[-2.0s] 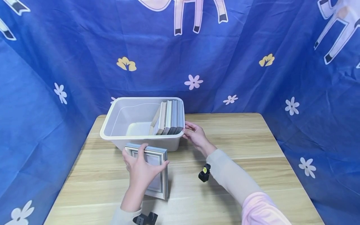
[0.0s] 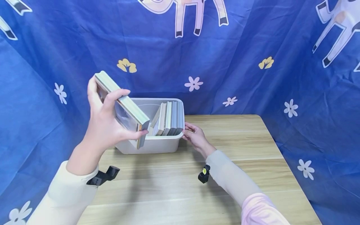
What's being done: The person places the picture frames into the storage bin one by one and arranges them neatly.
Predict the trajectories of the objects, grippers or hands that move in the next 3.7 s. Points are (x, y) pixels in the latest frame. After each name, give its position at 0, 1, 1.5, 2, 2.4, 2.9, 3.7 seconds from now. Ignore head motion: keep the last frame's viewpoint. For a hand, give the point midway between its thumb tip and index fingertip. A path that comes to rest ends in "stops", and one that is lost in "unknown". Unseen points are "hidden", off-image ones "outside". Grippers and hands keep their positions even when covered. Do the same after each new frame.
stack of light blue-gray picture frames: (124, 111) (138, 104) (144, 109) (149, 115) (152, 117) (155, 118) (155, 119)
left hand: (127, 113) (137, 110) (139, 115) (143, 121) (145, 124) stops

